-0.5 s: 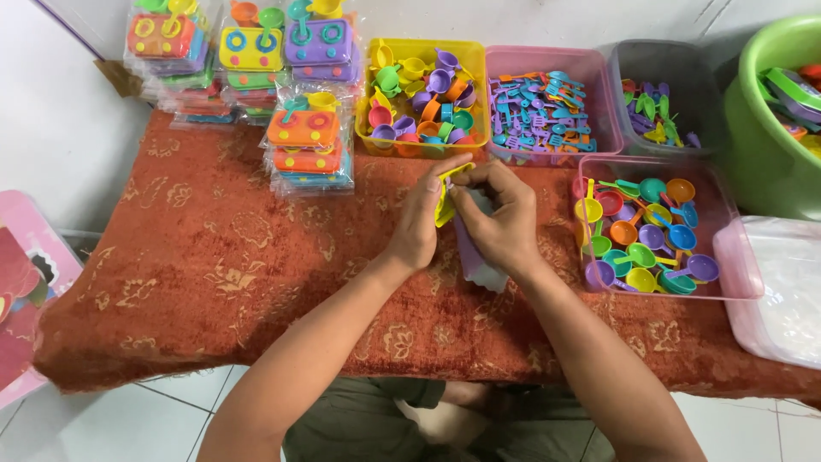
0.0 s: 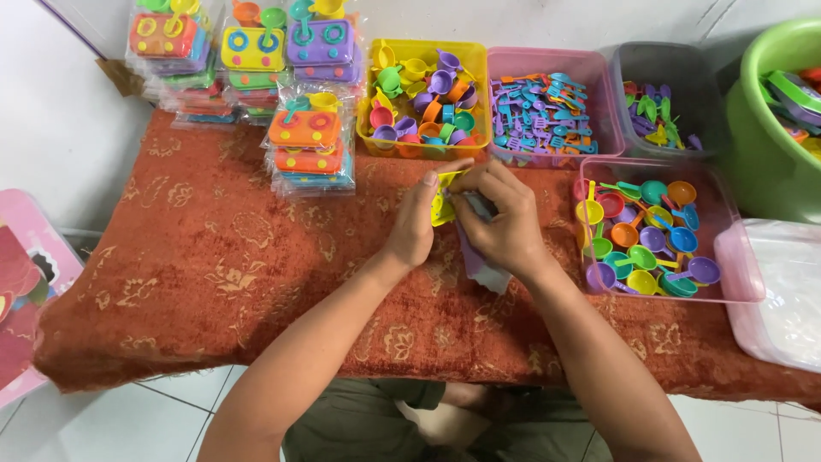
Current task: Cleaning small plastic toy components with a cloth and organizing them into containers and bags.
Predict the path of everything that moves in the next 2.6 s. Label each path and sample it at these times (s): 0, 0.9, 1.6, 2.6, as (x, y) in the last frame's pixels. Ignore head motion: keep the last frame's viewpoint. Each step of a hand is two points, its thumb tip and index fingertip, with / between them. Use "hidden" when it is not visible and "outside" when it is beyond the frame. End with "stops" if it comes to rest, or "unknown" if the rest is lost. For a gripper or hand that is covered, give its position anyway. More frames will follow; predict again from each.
right hand: (454, 194)/(448, 189) (455, 198)/(450, 193) (449, 216)/(440, 211) (448, 208)/(446, 205)

